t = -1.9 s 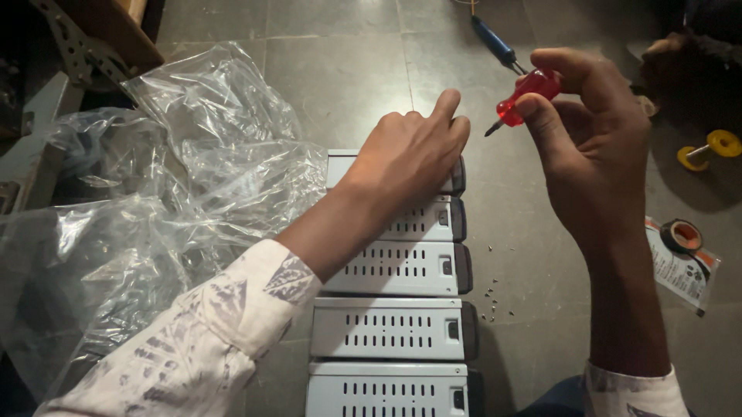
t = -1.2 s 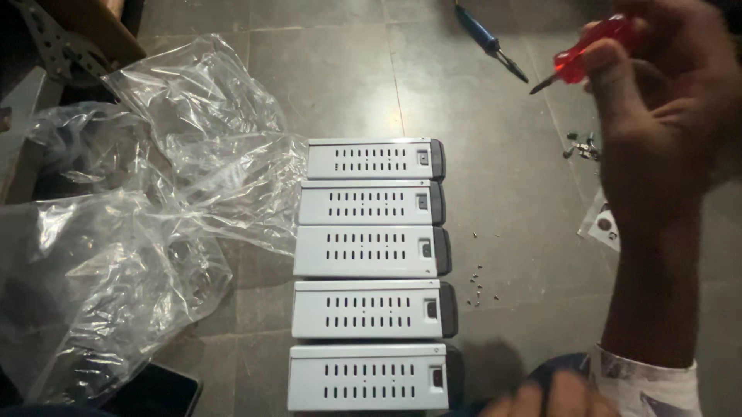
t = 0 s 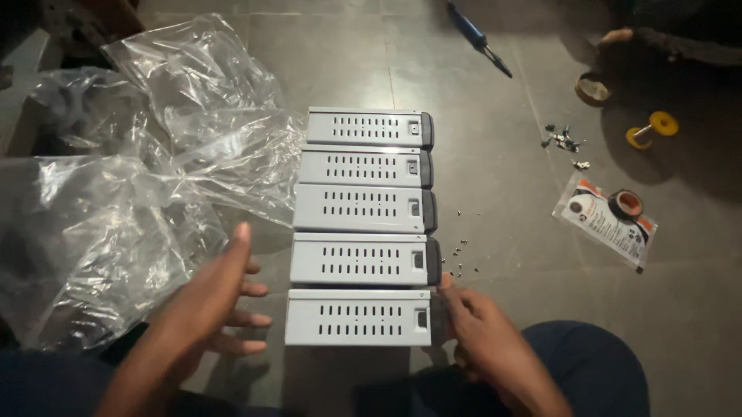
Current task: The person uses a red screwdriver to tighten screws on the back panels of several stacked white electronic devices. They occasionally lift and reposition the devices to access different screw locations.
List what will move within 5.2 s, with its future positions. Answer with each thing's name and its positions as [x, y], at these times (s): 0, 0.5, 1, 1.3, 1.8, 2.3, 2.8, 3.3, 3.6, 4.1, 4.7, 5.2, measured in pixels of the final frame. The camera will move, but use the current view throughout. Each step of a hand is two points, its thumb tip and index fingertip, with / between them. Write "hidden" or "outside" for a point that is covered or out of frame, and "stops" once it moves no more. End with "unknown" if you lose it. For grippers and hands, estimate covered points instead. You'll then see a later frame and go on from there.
red screwdriver: hidden hidden hidden hidden hidden hidden hidden [447, 316] hidden hidden hidden [410, 177]
white vented electronic device: [364, 317] [364, 313] [364, 357] [363, 376] outside [364, 352] [369, 276] [368, 256] [368, 247] stops
white vented electronic device: [364, 259] [365, 260] [367, 297] [367, 311] [372, 343] [392, 358] [369, 334] [363, 308] stops
white vented electronic device: [364, 207] [364, 207] [364, 207] [364, 207] [364, 207] [364, 207] [364, 207] [364, 207] [364, 207] [366, 207] [360, 164] [361, 155]
white vented electronic device: [365, 167] [365, 167] [365, 167] [365, 167] [365, 167] [365, 167] [365, 167] [365, 167] [365, 167] [361, 164] [351, 118] [344, 105]
left hand: [253, 236]/[257, 275] [291, 237]/[321, 277] [282, 255]/[314, 281] [280, 266]/[310, 293] [314, 326]/[298, 299] outside/[291, 286] [307, 357]/[277, 252] [316, 365]/[271, 252] [210, 220]/[247, 205] [279, 135]/[326, 166] [279, 94]/[327, 117] [277, 100]/[312, 132]
right hand: [445, 274]/[436, 316] [437, 262]/[418, 321] [439, 280]/[404, 324] [438, 282]/[412, 327] [440, 319]/[415, 327] outside/[449, 314] [403, 366]/[432, 255] [405, 354]/[446, 258] [491, 245]/[469, 266] [431, 159]/[410, 208] [423, 114]/[403, 160] [421, 114]/[402, 171]

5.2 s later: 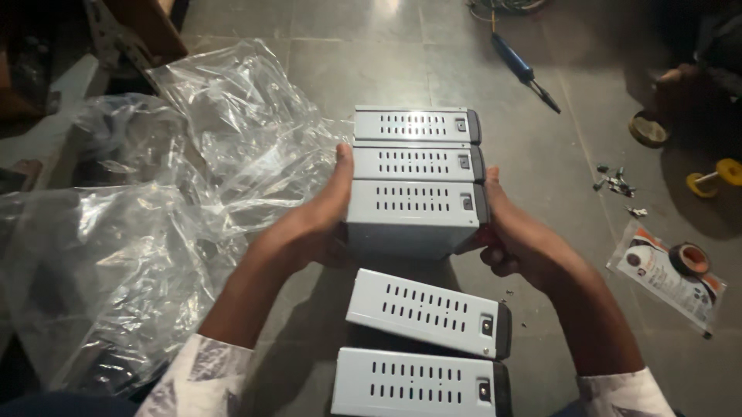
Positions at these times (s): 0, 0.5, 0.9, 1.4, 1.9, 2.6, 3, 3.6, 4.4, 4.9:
red screwdriver: [478, 240] [490, 244] [493, 258] [509, 258] [528, 260] [524, 259] [502, 277] [508, 271] hidden hidden
white vented electronic device: [416, 206] [414, 212] [412, 227] [356, 242] [125, 177] [429, 210] [428, 238] [414, 254] [420, 247] [420, 247]
left hand: [337, 152]/[363, 179] [340, 152]/[366, 193] [344, 186]/[348, 223] [282, 198]/[297, 237] [17, 142]/[76, 191] [345, 263]/[349, 202] [344, 264]/[357, 227] [347, 285]/[359, 236] [332, 274]/[334, 250] [318, 266]/[318, 237]
right hand: [495, 171]/[467, 231] [503, 173]/[473, 228] [500, 198]/[475, 259] [454, 225]/[433, 258] [518, 204]/[491, 254] [484, 268]/[489, 222] [480, 286]/[477, 266] [483, 279]/[486, 253] outside outside

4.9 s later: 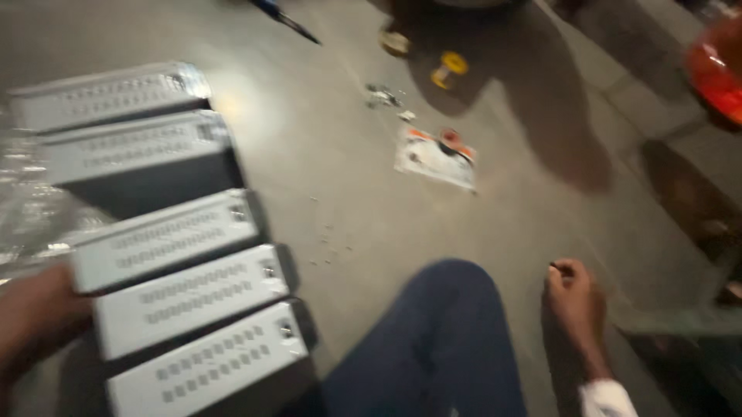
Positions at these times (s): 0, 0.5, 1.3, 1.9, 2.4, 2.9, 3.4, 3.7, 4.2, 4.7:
red screwdriver: hidden hidden hidden [282, 183] [295, 166] [339, 158] [261, 142] [246, 115] [266, 148] hidden
white vented electronic device: [133, 147] [133, 147] [176, 146] [178, 159] [189, 141] [198, 137] [119, 54] [120, 58] [174, 118] [202, 165]
small black component: [554, 266] [345, 192] hidden hidden hidden [339, 193] stops
left hand: [118, 293]/[109, 264] [61, 246]/[59, 242] [85, 173]/[124, 209] [72, 168]/[117, 182] [61, 156]/[96, 155] outside/[55, 117] outside [6, 147]/outside [49, 163]/[15, 112] [73, 177]/[75, 164]
right hand: [546, 263]/[552, 257] [342, 197]/[354, 182] [256, 140]/[243, 162] [252, 125]/[236, 164] [274, 89]/[263, 137] [313, 60]/[307, 94] [195, 112]/outside [200, 141]/[186, 48] [240, 167]/[226, 97] [262, 207]/[242, 147]

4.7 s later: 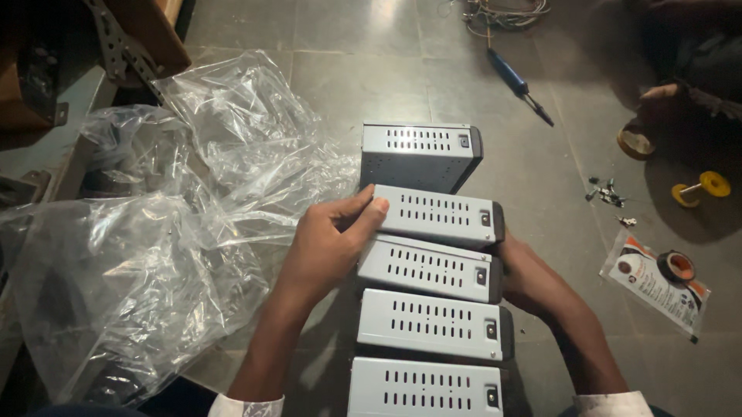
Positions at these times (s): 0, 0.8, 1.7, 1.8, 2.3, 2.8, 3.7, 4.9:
red screwdriver: hidden hidden [502, 180] [500, 194] hidden hidden hidden [601, 410]
white vented electronic device: [421, 144] hidden [437, 141] [440, 150] [434, 174] [435, 175] [446, 190] [444, 199]
clear plastic bag: [257, 139] [257, 139] [257, 139] [257, 139] [260, 137] [250, 130] [271, 273] [271, 273]
left hand: [381, 205]/[370, 189] [357, 149]/[369, 151] [377, 194]/[375, 144] [375, 196]/[376, 151] [340, 226]/[346, 193] [341, 176]/[329, 173] [407, 185]/[406, 159] outside/[473, 369]
right hand: [470, 271]/[474, 210] [481, 152]/[455, 167] [478, 196]/[474, 151] [480, 205]/[475, 159] [476, 227]/[467, 178] [487, 213]/[475, 189] [507, 204]/[491, 201] [586, 413]/[620, 376]

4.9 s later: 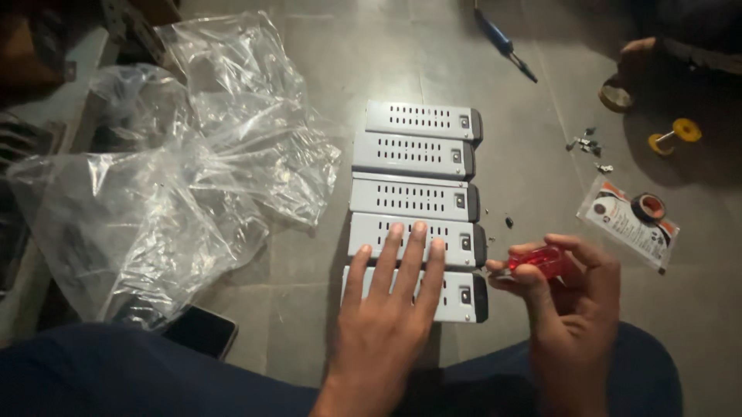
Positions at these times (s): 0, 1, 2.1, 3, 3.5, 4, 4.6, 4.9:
red screwdriver: [537, 263] [501, 293] [477, 310] [479, 309] [473, 311] [485, 311] stops
left hand: [425, 292]/[436, 236] [469, 316]/[424, 247] [474, 313]/[429, 243] [478, 315]/[428, 242] [475, 322]/[427, 244] [456, 319]/[451, 298] [446, 321]/[453, 304] [453, 320]/[456, 305]
right hand: [525, 266]/[552, 236] [485, 304]/[514, 268] [476, 321]/[462, 281] [473, 324]/[475, 275] [467, 322]/[467, 284] [473, 335]/[481, 290] stops

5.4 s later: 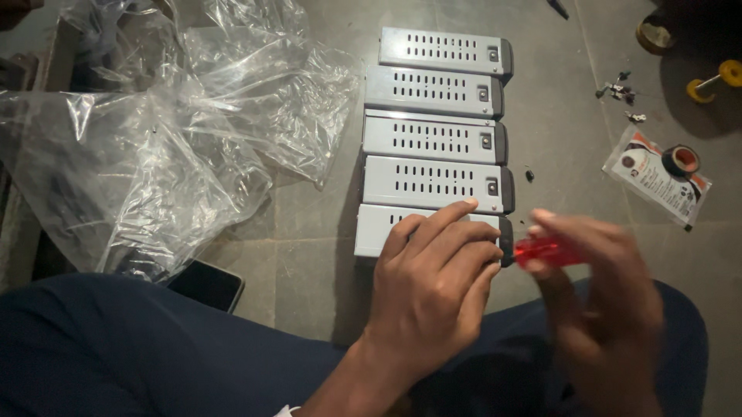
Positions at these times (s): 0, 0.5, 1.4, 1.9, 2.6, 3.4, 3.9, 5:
red screwdriver: [545, 251] [566, 241] [538, 225] [527, 221] [505, 234] [514, 225] [509, 232] [516, 230]
left hand: [490, 270]/[494, 256] [493, 261]/[488, 253] [482, 265]/[461, 244] [485, 262]/[461, 243] [480, 259]/[457, 241] [479, 263]/[456, 242] [475, 246]/[447, 242] [469, 250]/[471, 233]
right hand: [532, 265]/[549, 218] [549, 249]/[581, 209] [523, 235]/[551, 189] [508, 235]/[536, 188] [496, 249]/[492, 197] [502, 246]/[506, 201] [499, 250]/[491, 209] [507, 248]/[517, 201]

